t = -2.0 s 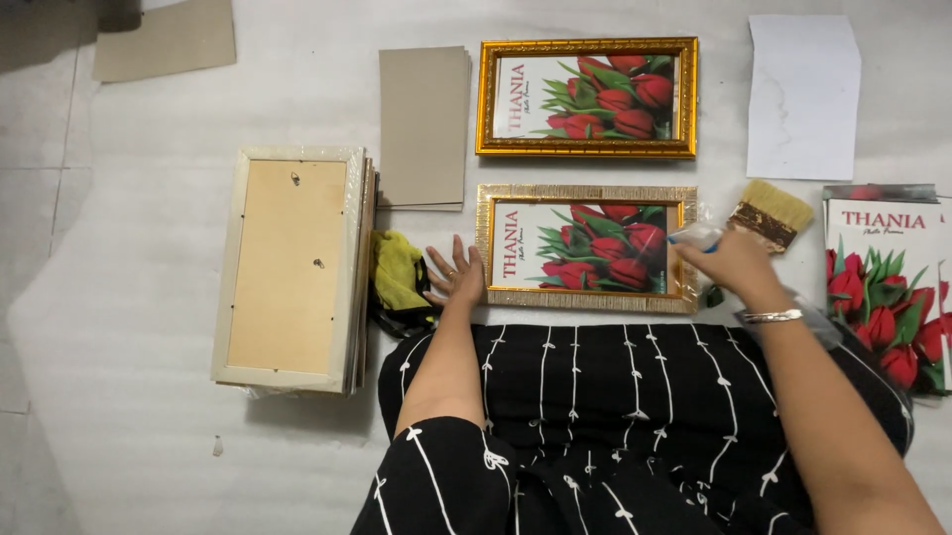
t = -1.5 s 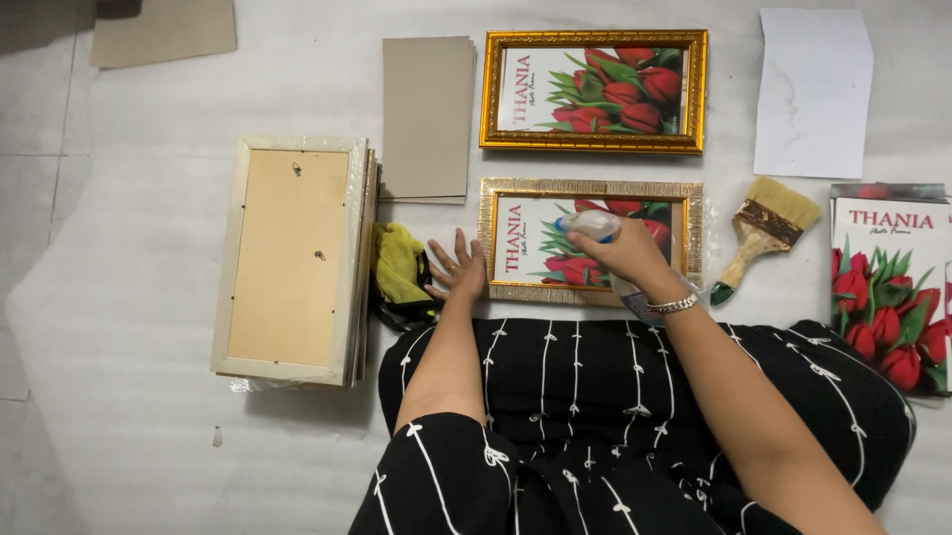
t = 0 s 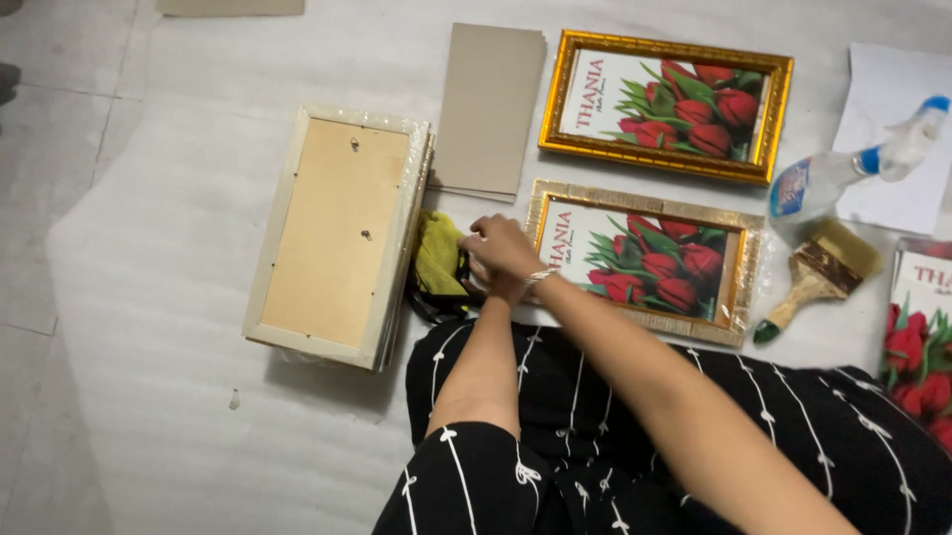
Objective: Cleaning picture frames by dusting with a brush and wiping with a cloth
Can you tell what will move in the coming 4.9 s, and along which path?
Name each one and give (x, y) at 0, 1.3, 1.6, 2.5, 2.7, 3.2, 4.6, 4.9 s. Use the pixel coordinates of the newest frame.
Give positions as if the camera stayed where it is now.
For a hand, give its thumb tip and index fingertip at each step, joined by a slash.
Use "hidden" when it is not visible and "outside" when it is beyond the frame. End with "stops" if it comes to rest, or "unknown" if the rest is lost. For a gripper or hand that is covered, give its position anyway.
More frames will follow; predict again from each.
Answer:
yellow cloth with black trim: (439, 263) (630, 264) (597, 284) (617, 280) (697, 299) (572, 302) (696, 268) (667, 260)
right hand: (459, 240)/(473, 231) (638, 246)/(646, 222) (579, 281)/(599, 263) (584, 272)/(599, 245) (677, 306)/(691, 272) (533, 312)/(521, 274) (680, 263)/(682, 225) (643, 250)/(658, 219)

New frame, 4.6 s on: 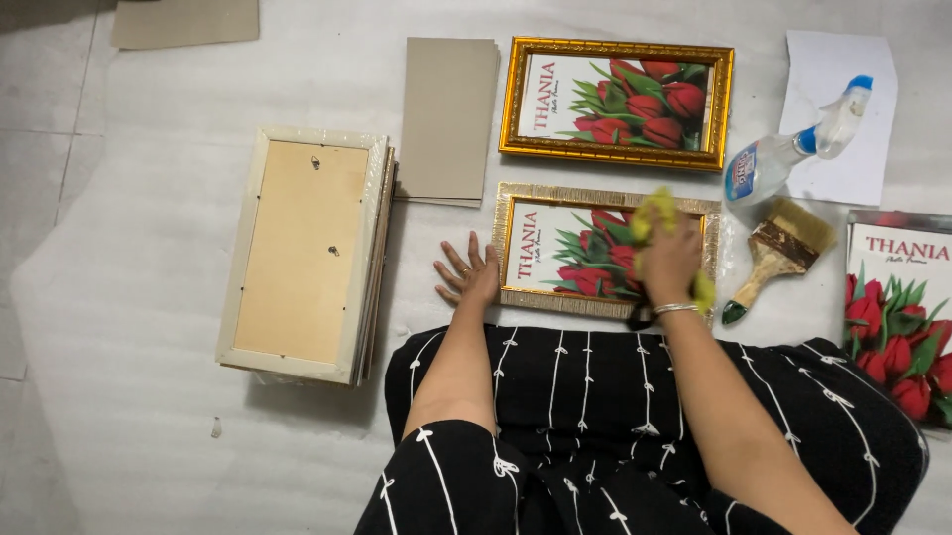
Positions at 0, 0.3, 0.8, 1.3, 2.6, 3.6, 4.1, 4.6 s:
yellow cloth with black trim: (666, 250) (639, 244) (543, 227) (685, 249) (595, 249) (620, 275) (584, 289) (670, 279)
right hand: (653, 247)/(651, 209) (616, 237)/(628, 206) (524, 238)/(495, 214) (665, 245)/(677, 213) (578, 251)/(581, 215) (597, 290)/(593, 254) (560, 305)/(545, 294) (649, 284)/(653, 260)

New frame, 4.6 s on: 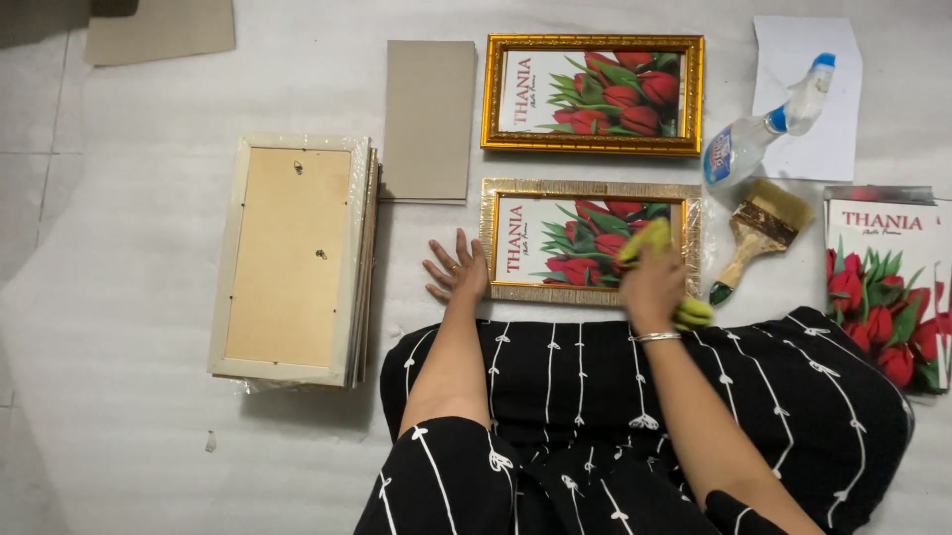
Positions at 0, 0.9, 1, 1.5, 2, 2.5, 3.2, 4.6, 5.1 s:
yellow cloth with black trim: (659, 267) (684, 244) (672, 243) (531, 223) (695, 228) (544, 242) (652, 257) (547, 277) (695, 277)
right hand: (639, 273)/(641, 249) (662, 234)/(674, 207) (644, 231)/(657, 206) (503, 225)/(487, 201) (685, 222)/(700, 193) (523, 238)/(517, 215) (630, 262)/(636, 235) (506, 294)/(490, 271) (675, 281)/(665, 261)

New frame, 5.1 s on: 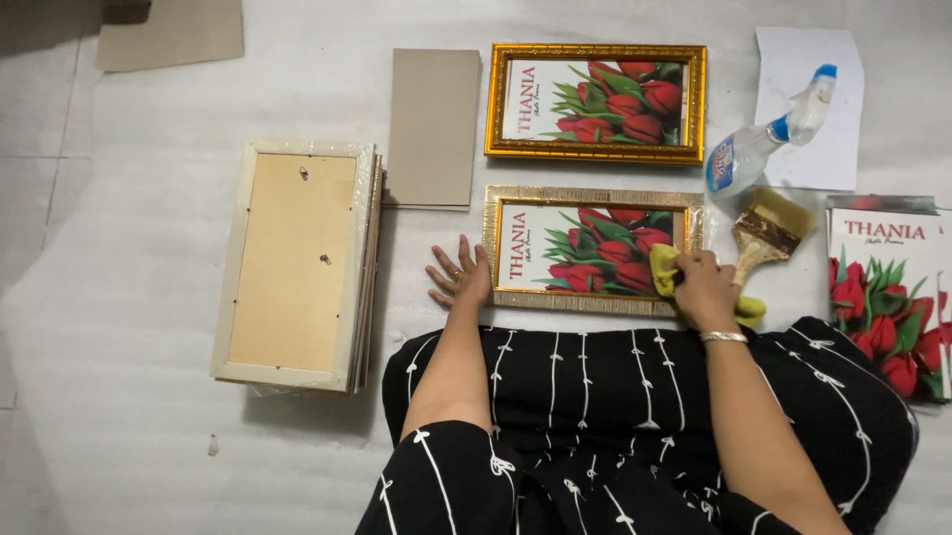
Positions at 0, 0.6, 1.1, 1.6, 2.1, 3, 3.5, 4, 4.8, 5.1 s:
yellow cloth with black trim: (696, 284) (539, 262) (675, 250) (532, 239) (688, 233) (618, 253) (603, 242) (593, 257) (532, 273) (578, 284)
left hand: (479, 246)/(461, 240) (475, 247)/(461, 239) (477, 247)/(460, 240) (476, 246)/(461, 240) (477, 246)/(460, 238) (479, 244)/(462, 237) (481, 242)/(463, 237) (480, 244)/(463, 236) (435, 274)/(446, 270) (428, 276)/(438, 273)
right hand: (676, 288)/(666, 268) (511, 266)/(498, 243) (656, 250)/(661, 221) (501, 237)/(487, 206) (679, 229)/(687, 199) (606, 261)/(603, 230) (580, 244)/(591, 209) (582, 268)/(572, 242) (511, 280)/(498, 253) (564, 297)/(544, 281)

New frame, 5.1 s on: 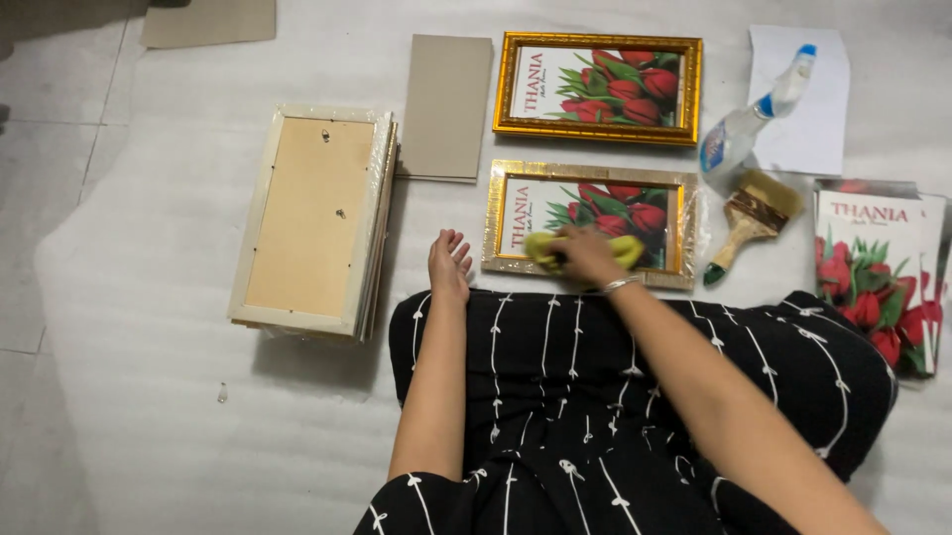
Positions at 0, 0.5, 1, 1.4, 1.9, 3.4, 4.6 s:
yellow cloth with black trim: (583, 251) (666, 242) (557, 247) (667, 248) (600, 248) (589, 209) (617, 201)
left hand: (441, 229)/(450, 230) (425, 244)/(454, 231) (462, 235)/(480, 229) (440, 227)/(458, 222) (460, 217)/(475, 218) (474, 214)/(482, 226) (473, 212)/(484, 223)
right hand: (568, 263)/(550, 248) (633, 254)/(621, 230) (532, 262)/(509, 242) (659, 261)/(637, 239) (563, 257)/(553, 239) (579, 206)/(571, 170) (613, 201)/(628, 170)

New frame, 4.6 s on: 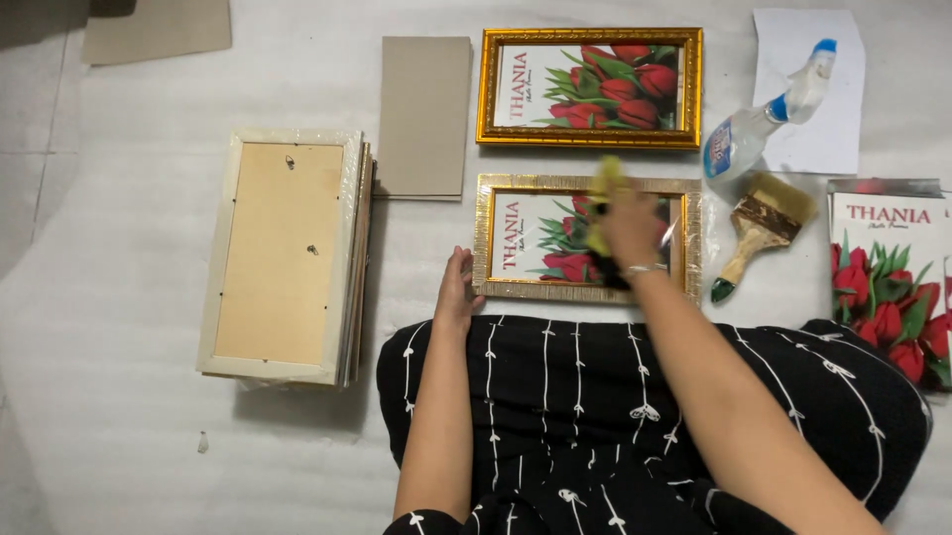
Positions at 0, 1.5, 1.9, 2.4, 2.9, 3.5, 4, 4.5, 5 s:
yellow cloth with black trim: (610, 218) (622, 260) (535, 261) (686, 283) (530, 272) (698, 273) (539, 264) (679, 241) (521, 246)
right hand: (605, 218)/(619, 185) (596, 266)/(586, 233) (506, 280)/(490, 249) (674, 290)/(650, 270) (499, 299)/(486, 280) (681, 285)/(656, 270) (505, 281)/(491, 258) (664, 245)/(670, 215) (494, 256)/(486, 223)

